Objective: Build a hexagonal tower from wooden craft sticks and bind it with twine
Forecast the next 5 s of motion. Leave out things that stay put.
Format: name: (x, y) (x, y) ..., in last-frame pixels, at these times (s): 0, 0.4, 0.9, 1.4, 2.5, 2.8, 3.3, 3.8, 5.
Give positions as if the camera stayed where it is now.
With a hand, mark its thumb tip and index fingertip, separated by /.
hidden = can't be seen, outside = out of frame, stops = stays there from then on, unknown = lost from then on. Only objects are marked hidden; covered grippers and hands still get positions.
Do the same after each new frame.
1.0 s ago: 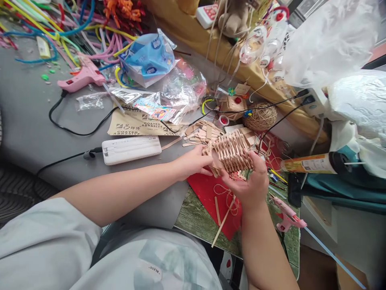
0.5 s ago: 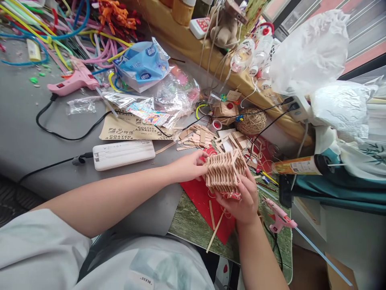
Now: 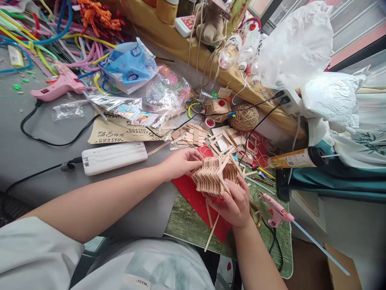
hexagonal craft stick tower: (216, 176) (216, 175) (226, 179) (222, 182) (221, 166) (222, 165) (224, 163) (216, 147) (217, 146)
left hand: (207, 164)/(203, 163) (188, 162)/(199, 149) (210, 163)/(208, 162) (210, 166)/(205, 164) (212, 180)/(219, 163) (204, 177)/(211, 163) (203, 175)/(210, 164) (209, 161)/(207, 146) (207, 158)/(201, 145)
right hand: (210, 194)/(219, 195) (211, 192)/(224, 190) (218, 199)/(234, 202) (215, 201)/(223, 207) (213, 185)/(241, 181) (212, 182)/(247, 176) (213, 181)/(248, 171) (208, 166)/(239, 151) (212, 165)/(242, 148)

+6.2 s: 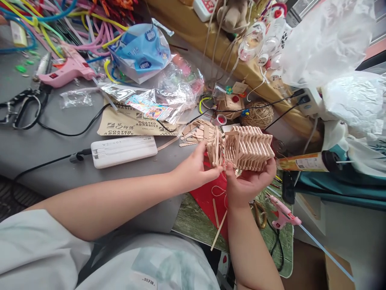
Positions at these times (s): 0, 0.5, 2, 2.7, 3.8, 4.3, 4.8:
hexagonal craft stick tower: (244, 149) (238, 146) (232, 142) (231, 141) (225, 142) stops
left hand: (224, 169)/(220, 148) (221, 171)/(219, 139) (223, 160)/(227, 145) (221, 160)/(229, 154) (220, 158)/(227, 153) stops
right hand: (224, 167)/(270, 157) (224, 159)/(264, 145) (221, 165)/(259, 144) (219, 163)/(235, 147) (221, 169)/(230, 144) (221, 167)/(228, 145) (222, 168)/(236, 147)

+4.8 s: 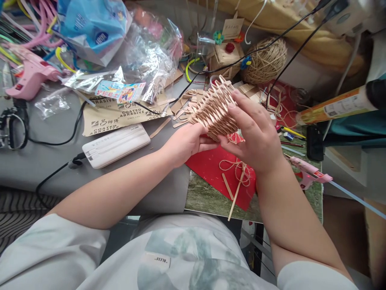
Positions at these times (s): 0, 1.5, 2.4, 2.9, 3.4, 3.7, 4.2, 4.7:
hexagonal craft stick tower: (216, 110) (233, 110) (227, 115) (227, 116) (228, 118) (229, 118) (243, 126) (242, 145)
left hand: (213, 129)/(223, 124) (205, 125)/(226, 130) (202, 122)/(218, 134) (205, 124)/(222, 136) (207, 127)/(222, 139) (213, 130)/(220, 140) (224, 143)/(225, 131) (224, 162)/(228, 120)
right hand: (220, 139)/(228, 107) (255, 131)/(257, 117) (246, 134)/(246, 129) (248, 134)/(247, 130) (245, 135)/(246, 132) (243, 134)/(243, 132) (267, 127)/(255, 116) (278, 128)/(249, 127)

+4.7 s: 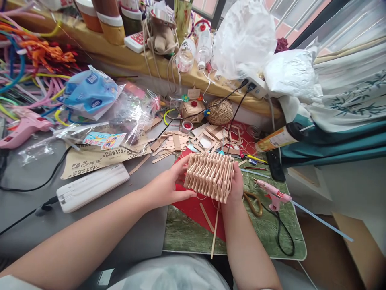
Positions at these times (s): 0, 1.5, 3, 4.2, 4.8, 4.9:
hexagonal craft stick tower: (209, 176) (209, 191) (194, 189) (187, 191) stops
left hand: (194, 193)/(194, 157) (185, 190)/(187, 181) (176, 187)/(176, 184) (180, 198)/(181, 183) stops
right hand: (234, 160)/(215, 160) (228, 171)/(214, 167) (195, 170)/(190, 164) (187, 199)/(176, 176) stops

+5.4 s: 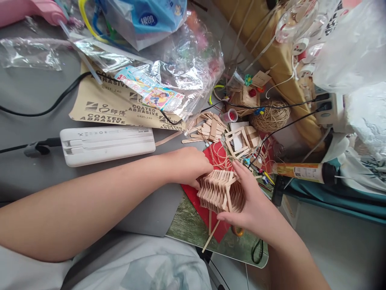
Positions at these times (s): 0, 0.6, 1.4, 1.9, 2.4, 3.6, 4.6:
left hand: (199, 186)/(200, 178) (201, 181)/(198, 179) (200, 196)/(204, 179) (202, 187)/(201, 180) (200, 180)/(200, 180) stops
right hand: (218, 211)/(232, 164) (219, 205)/(221, 170) (216, 205)/(221, 170) (220, 212)/(231, 172) (220, 209)/(234, 171) (216, 207)/(228, 170) (212, 206)/(224, 171)

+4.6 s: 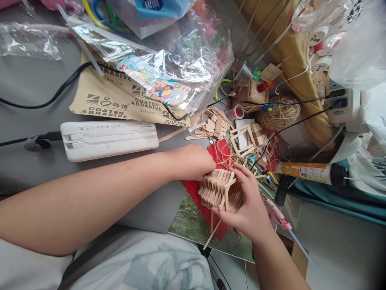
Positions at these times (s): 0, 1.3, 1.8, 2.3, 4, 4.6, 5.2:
hexagonal craft stick tower: (221, 192) (219, 189) (218, 187) (223, 191) (266, 208) (252, 183) (245, 190)
left hand: (201, 176)/(201, 176) (202, 176)/(198, 177) (202, 175)/(200, 176) (201, 175)/(201, 176) (251, 200)/(270, 179) (234, 222)/(255, 160) (227, 199)/(245, 158)
right hand: (215, 205)/(229, 169) (215, 202)/(227, 169) (213, 201)/(225, 168) (218, 206)/(233, 171) (206, 188)/(285, 186) (216, 190)/(282, 196) (300, 215)/(326, 189)

